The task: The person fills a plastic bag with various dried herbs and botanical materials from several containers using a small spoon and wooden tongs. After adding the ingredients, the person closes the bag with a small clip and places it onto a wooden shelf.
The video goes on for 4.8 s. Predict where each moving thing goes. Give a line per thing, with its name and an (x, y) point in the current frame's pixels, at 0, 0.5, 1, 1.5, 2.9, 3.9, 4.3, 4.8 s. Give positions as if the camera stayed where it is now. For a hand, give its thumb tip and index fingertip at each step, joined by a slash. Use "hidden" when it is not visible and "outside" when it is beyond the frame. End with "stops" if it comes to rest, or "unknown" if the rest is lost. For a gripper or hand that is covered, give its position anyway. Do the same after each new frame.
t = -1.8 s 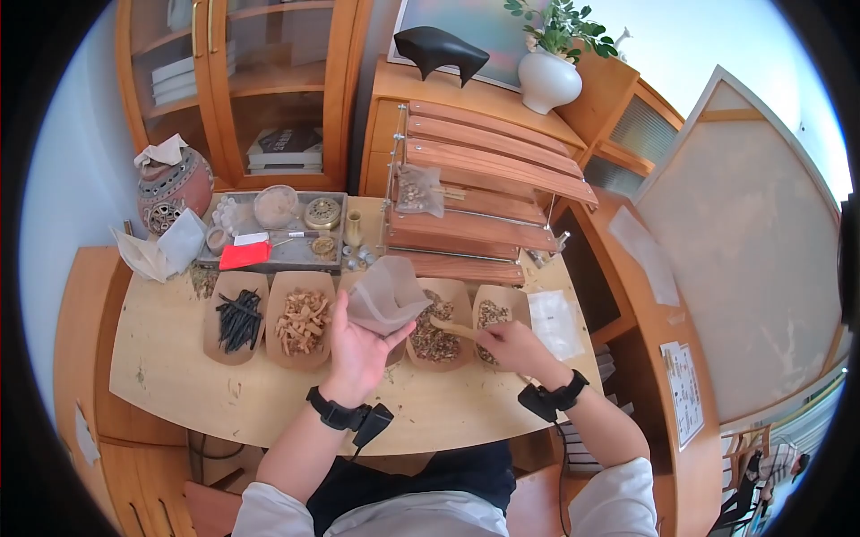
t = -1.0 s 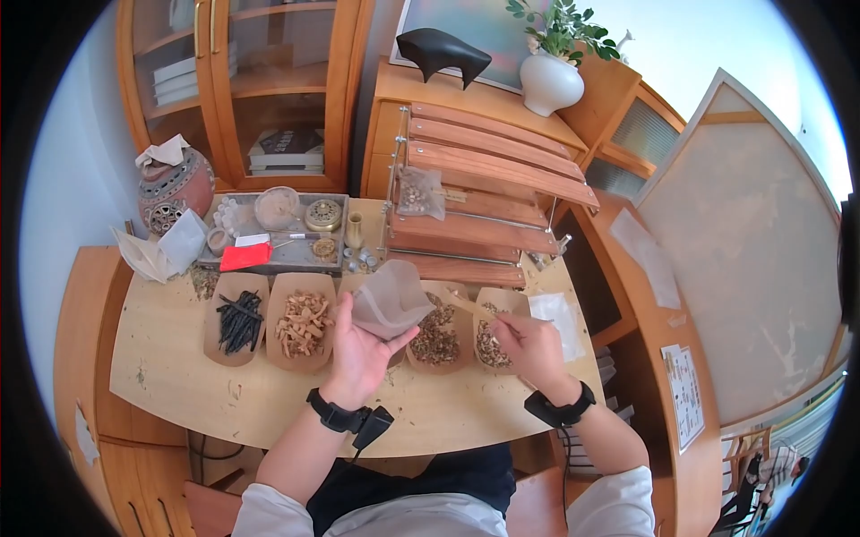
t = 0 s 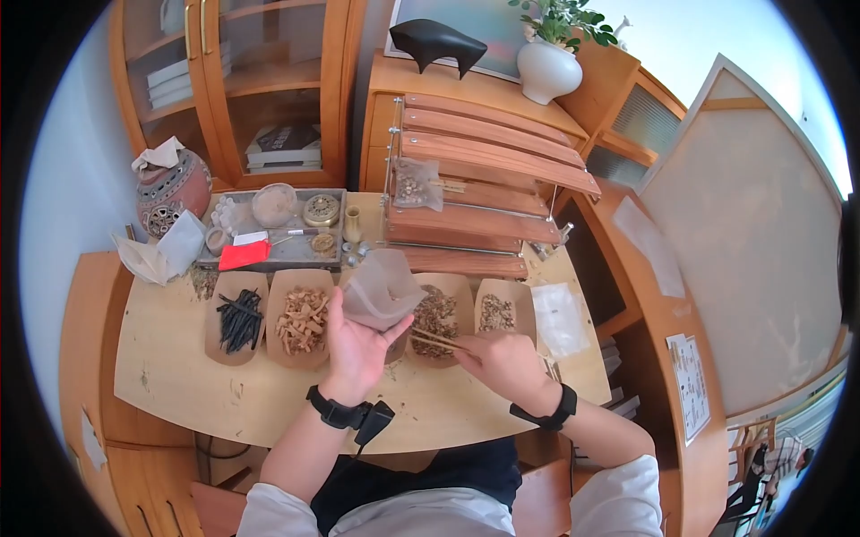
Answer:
wooden tongs: (450, 345) (460, 326) (477, 316) (456, 333) (465, 302) (458, 330) (483, 296) (468, 300)
right hand: (466, 350)/(469, 346) (472, 333)/(477, 332) (489, 319)/(491, 325) (469, 341)/(476, 344) (477, 311)/(479, 305) (472, 340)/(474, 337) (497, 311)/(497, 308) (492, 319)/(493, 314)

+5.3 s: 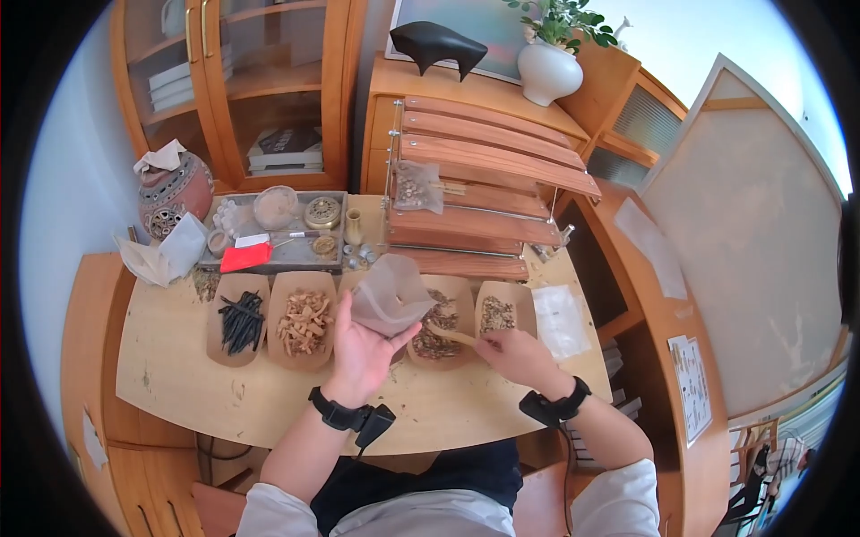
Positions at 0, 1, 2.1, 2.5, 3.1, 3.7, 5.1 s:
translucent plastic bag of dried herbs: (391, 295) (396, 298) (434, 371) (443, 390) (416, 428) (417, 441) (423, 439)
wooden tongs: (465, 340) (454, 298) (465, 337) stops
left hand: (346, 290)/(381, 281) (350, 290)/(387, 281) (408, 379)/(446, 367) (406, 425)/(401, 400) (402, 429)/(401, 413) (385, 422)/(390, 424) (404, 430)/(395, 423)
right hand: (480, 343)/(486, 352) (480, 316)/(484, 307) (472, 409)/(477, 386) (475, 409)/(473, 406) (443, 422)/(442, 416) (448, 421)/(442, 420) (452, 426)/(437, 425)

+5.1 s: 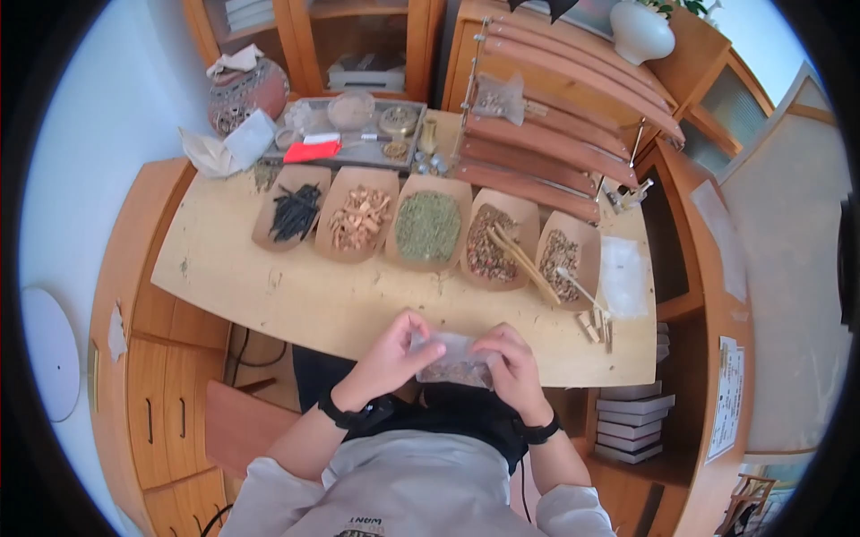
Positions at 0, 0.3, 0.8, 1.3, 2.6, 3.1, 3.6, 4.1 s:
translucent plastic bag of dried herbs: (453, 361) (445, 364) (444, 369) (461, 374) (424, 348) (413, 342) (422, 360) (439, 367)
small wooden clip: (609, 336) (609, 336) (609, 336) (609, 336) (614, 339) (636, 342) (474, 370) (478, 373)
left hand: (436, 345)/(429, 335) (436, 346)/(430, 328) (439, 350)/(443, 343) (415, 349)/(432, 332) (432, 353)/(425, 325) (429, 349)/(424, 322) (437, 370)/(430, 337) (444, 370)/(440, 334)
right hand: (488, 355)/(473, 348) (473, 356)/(474, 338) (469, 364)/(467, 360) (480, 370)/(478, 371) (618, 350)/(622, 352) (628, 359)/(628, 351) (499, 383)/(494, 368) (483, 386)/(481, 358)

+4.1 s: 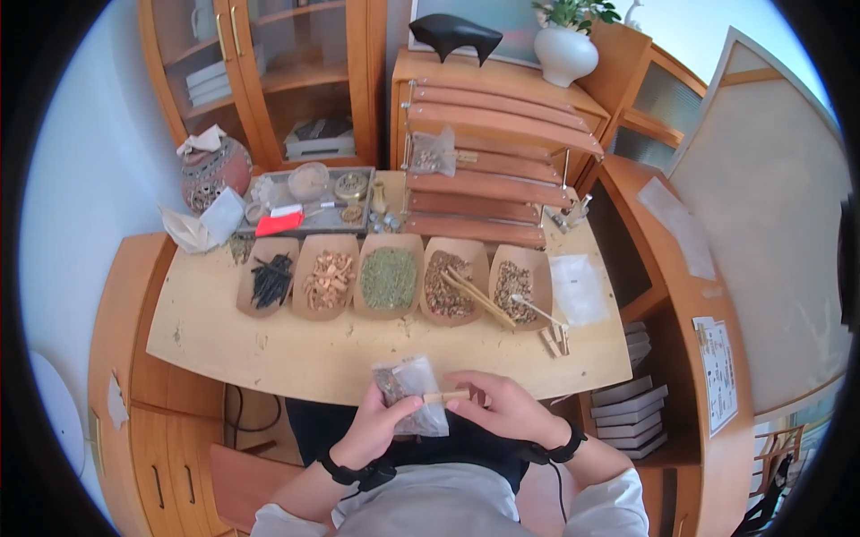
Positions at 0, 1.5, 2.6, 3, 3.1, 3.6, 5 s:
translucent plastic bag of dried herbs: (411, 396) (492, 160) stops
small wooden clip: (446, 396) hidden hidden hidden (526, 170) stops
left hand: (418, 399)/(410, 370) (362, 372)/(352, 361) (362, 369)/(354, 357) (362, 370)/(357, 361) (360, 370)/(356, 363) (358, 372)/(351, 373) (356, 370)/(359, 374)
right hand: (453, 406)/(449, 384) (514, 148)/(516, 145) (490, 172)/(497, 155) (505, 234)/(511, 219) (528, 285)/(527, 288) (557, 350)/(554, 374) (610, 310)/(609, 318)

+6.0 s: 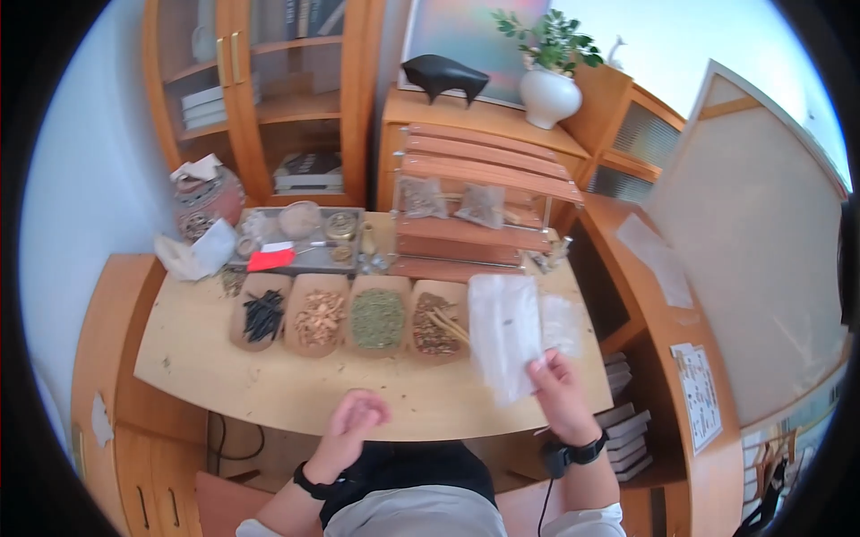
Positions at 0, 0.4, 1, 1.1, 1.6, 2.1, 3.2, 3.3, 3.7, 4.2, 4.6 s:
empty translucent plastic bag: (505, 337) (393, 383) (396, 392) (395, 393) (410, 398) (410, 399) (450, 392) (429, 421) (420, 429) (400, 406) (389, 402)
left hand: (373, 411)/(380, 402) (368, 395)/(370, 386) (400, 424)/(397, 421) (403, 425)/(398, 422) (401, 423)/(400, 414) (394, 422)/(390, 417) (393, 431)/(397, 428) (368, 408)/(387, 406) (401, 425)/(406, 404) (361, 400)/(373, 392) (357, 398)/(367, 391)
right hand: (533, 363)/(536, 366) (440, 399)/(450, 387) (403, 441)/(404, 422) (407, 437)/(403, 425) (414, 428)/(409, 421) (426, 415)/(426, 411) (469, 408)/(449, 397) (473, 420)/(446, 414) (444, 425)/(434, 397) (434, 429)/(433, 414) (419, 447)/(419, 416)

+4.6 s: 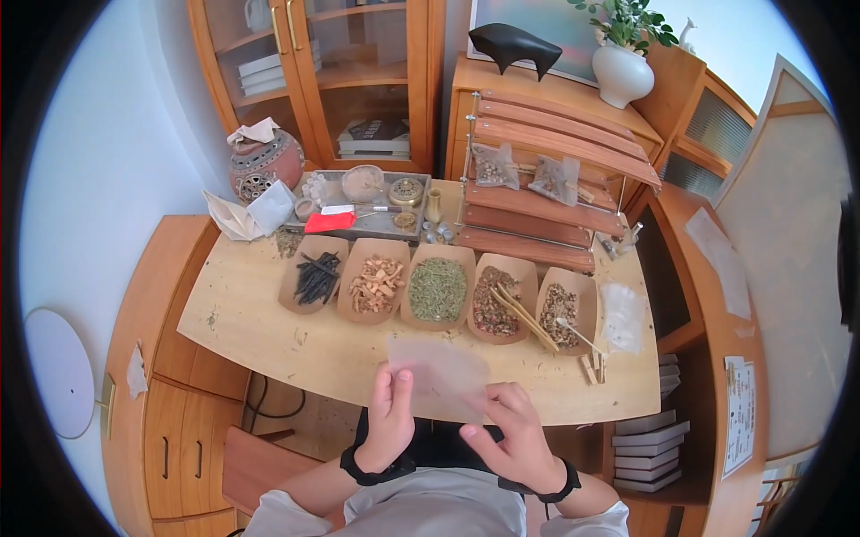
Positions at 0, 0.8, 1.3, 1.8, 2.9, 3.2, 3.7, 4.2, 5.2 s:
empty translucent plastic bag: (438, 380) (442, 398) (451, 376) (437, 355) (395, 396) (403, 368) (415, 368) (414, 351) (387, 339)
left hand: (404, 372)/(416, 366) (400, 375)/(431, 367) (418, 377)/(442, 366) (386, 341)/(425, 336) (387, 426)/(429, 369) (408, 417)/(392, 346) (429, 414)/(395, 363) (422, 403)/(386, 336) (356, 341)/(384, 333)
right hand: (462, 432)/(468, 399) (458, 423)/(443, 417) (441, 420)/(449, 376) (436, 401)/(441, 373) (427, 427)/(409, 424) (429, 426)/(420, 416) (432, 372)/(443, 320) (431, 342)/(443, 336) (518, 326)/(530, 310)

